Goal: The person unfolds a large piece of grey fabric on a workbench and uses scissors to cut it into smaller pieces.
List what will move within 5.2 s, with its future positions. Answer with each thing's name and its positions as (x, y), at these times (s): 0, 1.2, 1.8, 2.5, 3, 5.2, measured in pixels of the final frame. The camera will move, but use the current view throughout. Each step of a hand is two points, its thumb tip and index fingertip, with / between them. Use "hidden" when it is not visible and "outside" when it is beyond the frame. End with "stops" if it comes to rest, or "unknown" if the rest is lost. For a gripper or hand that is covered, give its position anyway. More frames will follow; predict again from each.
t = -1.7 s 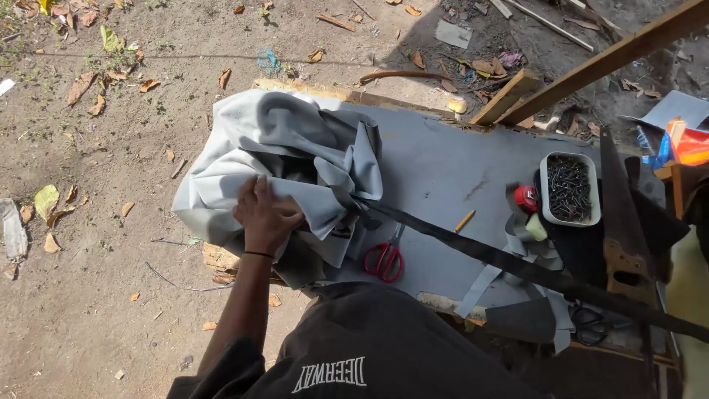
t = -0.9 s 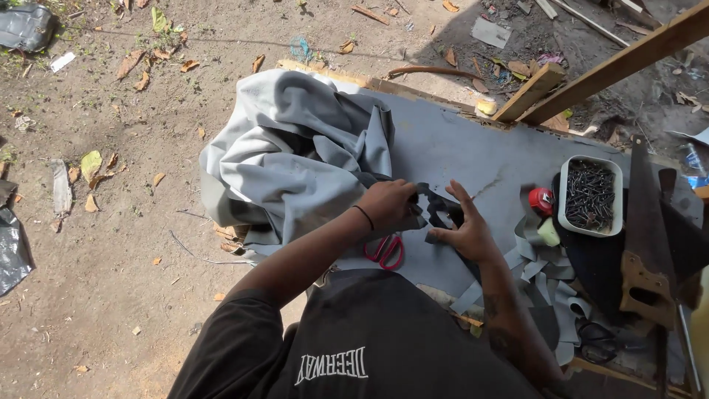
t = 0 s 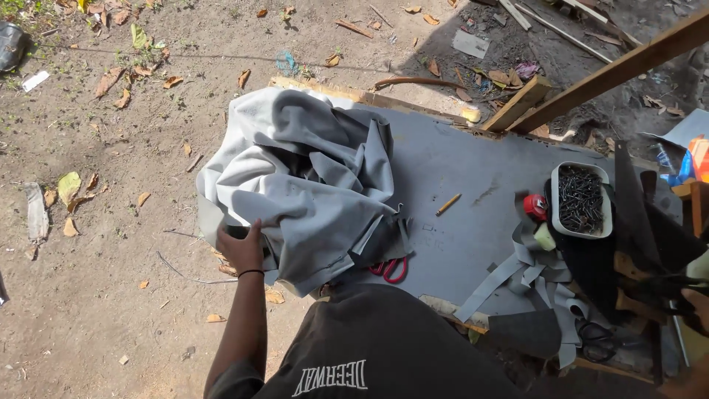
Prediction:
large grey fabric sheet: (271, 216) (224, 187) (324, 171) (315, 177) (321, 189) (450, 99)
crumpled grey fabric piece: (321, 139) hidden outside (656, 284) stops
yellow pencil: (448, 204) (448, 204) (448, 204) (459, 209) (553, 222) (543, 294)
left hand: (259, 218)/(222, 222) (103, 162)/(97, 165) (223, 62)/(221, 72) (217, 128)/(213, 133) (242, 157)/(238, 160) (273, 43)/(268, 31)

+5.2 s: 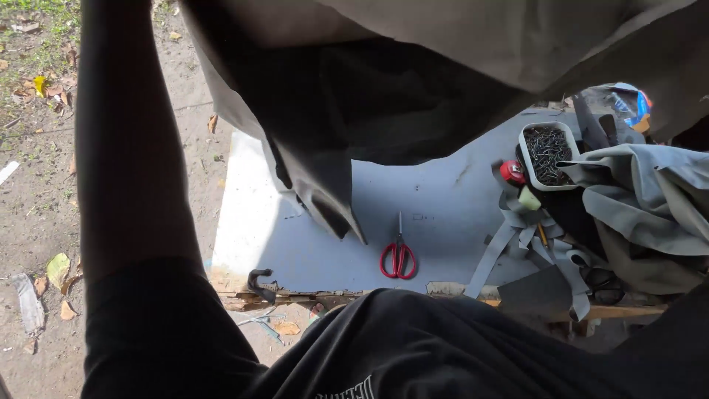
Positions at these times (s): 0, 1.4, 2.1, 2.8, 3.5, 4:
large grey fabric sheet: (410, 78) (429, 186) (409, 187) (389, 187) (415, 182) (421, 181)
left hand: (237, 65)/(230, 54) (278, 232)/(250, 228) (246, 232)/(242, 233) (257, 231)/(262, 247) (261, 216)/(266, 242) (257, 219)/(269, 228)

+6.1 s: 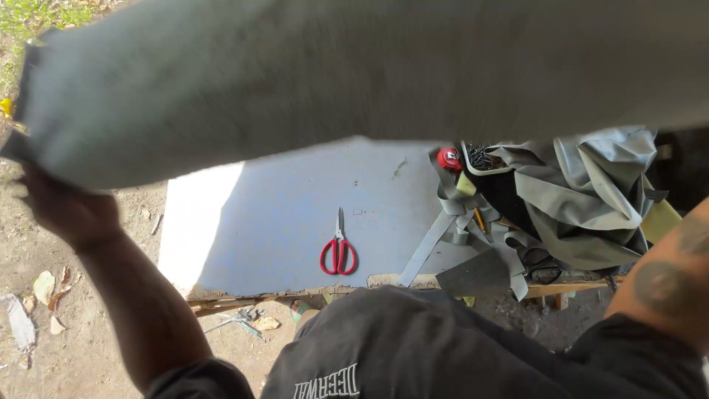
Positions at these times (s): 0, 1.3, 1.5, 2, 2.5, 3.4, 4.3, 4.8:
large grey fabric sheet: (366, 72) (378, 186) (381, 193) (364, 189) (342, 194) (344, 194) (331, 179) (333, 182)
red-handled scissors: (339, 246) (331, 266) (330, 268) (249, 324) (236, 316) (204, 295) (237, 179) (210, 131)
left hand: (26, 165)/(25, 143) (245, 271)/(245, 273) (247, 268)/(249, 267) (239, 270)/(239, 273) (234, 275)/(235, 277) (242, 284)/(240, 287) (230, 306)/(221, 309) (234, 343)/(223, 347)
right hand: outside (318, 271)/(331, 261) (324, 266)/(340, 259) (255, 314)/(266, 317) (245, 306)/(261, 302) (223, 290)/(235, 284) (233, 164)/(249, 167) (200, 113)/(215, 126)

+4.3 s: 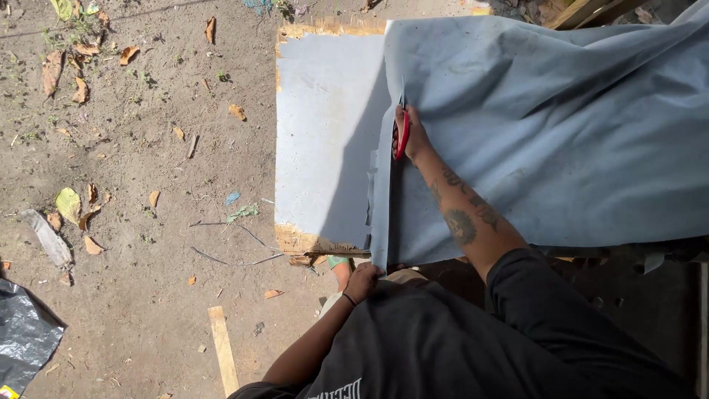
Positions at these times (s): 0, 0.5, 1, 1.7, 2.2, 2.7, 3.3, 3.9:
large grey fabric sheet: (532, 139) (504, 137) (483, 118) (534, 130) (524, 125) (507, 109) (504, 104) (494, 106)
red-handled scissors: (402, 124) (380, 57) (373, 100) (539, 210) (408, 147) (366, 101) (363, 82) (356, 60)
ragged grey fabric offcut: (380, 199) (374, 192) (360, 192) (355, 136) (351, 127) stops
left hand: (381, 267)/(374, 271) (376, 302)/(366, 305) (369, 304)/(361, 313) (378, 154)/(362, 137) (375, 152)/(365, 131) stops
right hand: (396, 105)/(399, 107) (373, 29)/(372, 48) (360, 80)/(363, 90) (524, 213)/(550, 197) (402, 134)/(396, 136) (355, 83)/(356, 95) (354, 62)/(352, 76) (351, 38)/(347, 57)

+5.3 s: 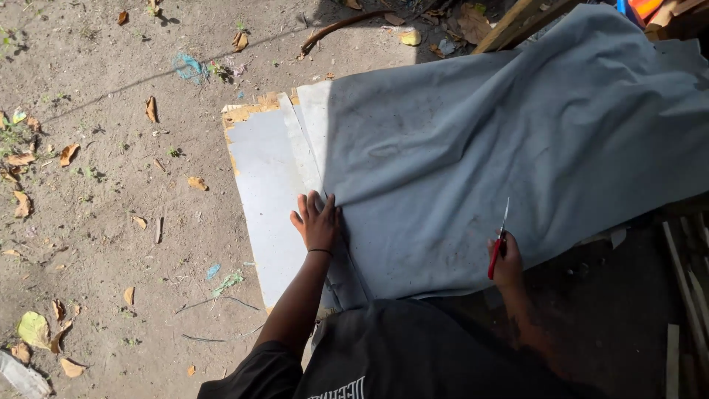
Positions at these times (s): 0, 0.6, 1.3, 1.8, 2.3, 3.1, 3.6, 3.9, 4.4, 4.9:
large grey fabric sheet: (498, 166) (511, 171) (575, 154) (592, 160) (579, 156) (561, 194) (558, 207) (542, 217) (538, 253) (539, 260)
red-handled scissors: (498, 244) (691, 247) outside outside outside (527, 388) (534, 393) (479, 395) (439, 377) (443, 391)
ragged grey fabric offcut: (314, 188) (318, 221) stops
left hand: (338, 208)/(332, 195) (382, 248)/(368, 226) (478, 289)/(447, 257) (493, 290)/(472, 249) (446, 307)/(435, 290) (412, 305)/(396, 299) (418, 329)/(408, 320) (428, 346)/(418, 337) (430, 370)/(417, 359) (427, 371)/(416, 357)
right hand: (489, 238)/(497, 229) (687, 233)/(689, 244) outside unknown

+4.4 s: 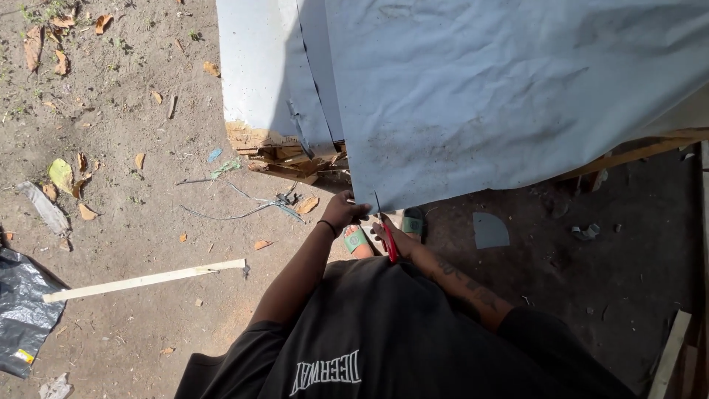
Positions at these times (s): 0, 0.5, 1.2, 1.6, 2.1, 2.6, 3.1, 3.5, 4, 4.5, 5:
large grey fabric sheet: (504, 89) (505, 101) (492, 112) (495, 106) (498, 94) (495, 82) (491, 68) (494, 48) (489, 38) (480, 33) (466, 29)
red-handled scissors: (387, 233) (384, 235) (376, 229) (376, 221) (375, 206) (371, 187) (364, 175) (361, 151) (358, 128) (353, 110) (342, 89)
left hand: (372, 206)/(363, 199) (371, 210)/(364, 200) (368, 213)/(361, 204) (368, 214)/(360, 207) (369, 219)/(360, 213) (367, 223)/(357, 217) (364, 228)/(355, 221) (361, 233)/(351, 227) (358, 233)/(350, 227) (348, 240)/(341, 234) (338, 235)/(332, 232)
right hand: (373, 223)/(376, 214) (371, 224)/(372, 216) (369, 218)/(366, 217) (366, 208)/(366, 210) (364, 190)/(365, 190) (359, 173)/(362, 181) (353, 159)/(359, 169) (350, 137)/(353, 149) (344, 112)/(350, 127) (340, 90)/(344, 103) (329, 66)/(334, 80)

